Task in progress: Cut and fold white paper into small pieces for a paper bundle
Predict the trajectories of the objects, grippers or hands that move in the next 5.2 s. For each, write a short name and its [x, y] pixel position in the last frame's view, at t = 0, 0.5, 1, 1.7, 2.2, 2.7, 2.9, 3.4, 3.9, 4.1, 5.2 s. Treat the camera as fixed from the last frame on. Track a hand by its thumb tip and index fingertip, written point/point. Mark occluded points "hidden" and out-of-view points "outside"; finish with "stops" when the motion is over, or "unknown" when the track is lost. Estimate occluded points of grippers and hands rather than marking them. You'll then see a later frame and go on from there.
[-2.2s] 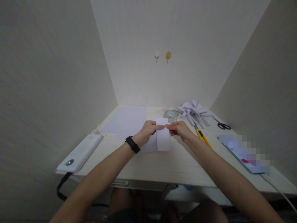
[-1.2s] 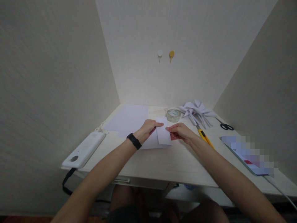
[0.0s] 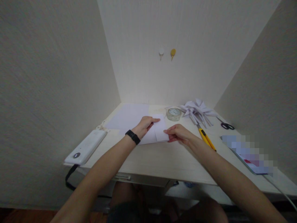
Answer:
folded white paper sheet: [155, 131] [155, 132] [155, 131] [155, 129] [158, 130] [164, 130] [171, 137] [174, 148] [172, 146] [170, 143] [177, 136]
right hand: [163, 132]/[166, 134] [162, 133]/[166, 134] [163, 133]/[165, 134] [163, 137]/[165, 134] [167, 127]/[165, 126] [170, 129]/[170, 129] [175, 133]/[174, 134] [172, 138]/[173, 140] [170, 136]/[175, 138] [172, 134]/[177, 136] [172, 124]/[175, 126]

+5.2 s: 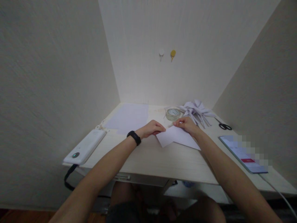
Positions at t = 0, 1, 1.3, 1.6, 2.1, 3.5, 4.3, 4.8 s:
folded white paper sheet: [177, 136] [176, 143] [173, 143] [172, 141] [171, 143] [172, 140] [170, 139] [172, 139]
right hand: [172, 124]/[175, 126] [171, 133]/[172, 135] [175, 133]/[176, 135] [177, 129]/[174, 131] [168, 134]/[170, 136] [170, 132]/[170, 131] stops

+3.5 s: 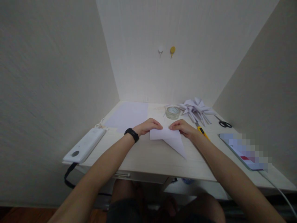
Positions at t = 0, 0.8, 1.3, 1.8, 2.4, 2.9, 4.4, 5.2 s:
folded white paper sheet: [171, 138] [169, 137] [172, 137] [177, 134] [171, 138] [165, 138] [173, 144] [174, 144]
left hand: [163, 129]/[162, 130] [164, 128]/[162, 130] [163, 129]/[162, 130] [158, 126]/[157, 127] [166, 129]/[162, 132] [161, 127]/[160, 129] [171, 165]/[172, 148] [182, 166]/[174, 155]
right hand: [170, 130]/[169, 129] [168, 128]/[168, 128] [170, 129]/[169, 128] [175, 127]/[174, 126] [171, 129]/[169, 128] [177, 130]/[176, 131] [165, 132]/[166, 131] [202, 135]/[204, 136]

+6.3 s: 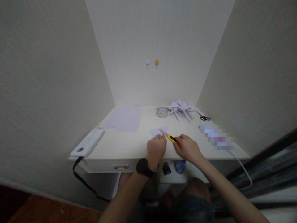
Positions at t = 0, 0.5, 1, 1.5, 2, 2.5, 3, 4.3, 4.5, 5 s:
folded white paper sheet: [158, 133] [165, 139] [161, 135] [157, 135] [157, 136] [156, 135] [156, 136] [157, 136] [156, 134] [153, 134]
yellow utility knife: [174, 139] [173, 136] [176, 138] [175, 138] [174, 139] [173, 139] [173, 139] [177, 140] [176, 138] [178, 134]
left hand: [162, 137]/[160, 141] [165, 143]/[165, 133] [160, 139]/[157, 132] [162, 139]/[166, 133] [163, 139]/[166, 133] [155, 133]/[157, 127] [155, 137]/[156, 130] [155, 137]/[156, 130] [157, 139]/[154, 129] [152, 141]/[151, 143]
right hand: [175, 143]/[175, 142] [175, 140]/[173, 137] [177, 139]/[173, 137] [179, 139]/[174, 136] [175, 141]/[172, 137] [171, 140]/[169, 138] [171, 140]/[167, 138] [175, 140]/[171, 138] [176, 139]/[171, 137] [177, 136]/[173, 133]

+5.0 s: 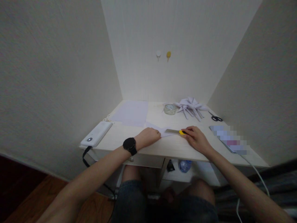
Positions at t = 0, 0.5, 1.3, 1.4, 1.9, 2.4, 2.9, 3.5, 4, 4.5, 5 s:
folded white paper sheet: [160, 130] [155, 116] [164, 130] [166, 130] [165, 131] [166, 131] [166, 131] [165, 132] stops
yellow utility knife: [185, 133] [192, 131] [180, 133] [180, 134] [179, 135] [179, 138] [179, 139] [178, 139] [182, 139] [188, 141] [192, 136]
left hand: [158, 138]/[157, 139] [150, 118]/[150, 118] [165, 133]/[165, 139] [164, 132]/[164, 137] [163, 133]/[166, 128] [164, 134]/[166, 127] [164, 133]/[166, 127] [162, 133]/[166, 127] [162, 132]/[167, 127] [162, 132]/[166, 128] [163, 142]/[164, 129]
right hand: [185, 134]/[180, 131] [189, 130]/[188, 128] [178, 133]/[176, 131] [178, 133]/[177, 132] [177, 136]/[175, 134] [177, 139]/[174, 137] [176, 140]/[174, 138] [177, 140]/[174, 138] [181, 140]/[177, 138] [187, 142]/[182, 140] [190, 136]/[188, 135]

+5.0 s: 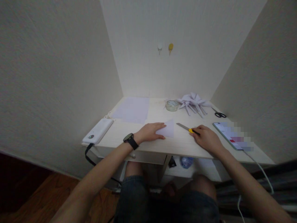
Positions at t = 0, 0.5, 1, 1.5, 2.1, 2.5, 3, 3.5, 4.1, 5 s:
folded white paper sheet: [166, 129] [167, 129] [162, 124] [141, 117] [138, 116] stops
yellow utility knife: [195, 133] [199, 135] [199, 135] [199, 135] [198, 130] [203, 127] [205, 125] stops
small white paper strip: hidden hidden hidden [166, 131] [172, 128] [171, 129] [171, 129] [171, 125] [170, 117] [167, 113]
left hand: [165, 139]/[166, 125] [164, 136]/[167, 123] [161, 123]/[159, 122] [140, 114]/[140, 116] [170, 132]/[168, 123] [170, 134]/[166, 125] [170, 134]/[166, 126] [173, 131]/[168, 123] [172, 121]/[166, 117] [164, 108]/[161, 110]
right hand: [192, 132]/[191, 131] [182, 131]/[178, 128] [173, 137]/[169, 132] [178, 138]/[174, 134] [199, 132]/[198, 129] [203, 129]/[203, 129] [202, 126]/[202, 126] [174, 117]/[174, 118] [174, 114]/[174, 109] [169, 114]/[168, 110]

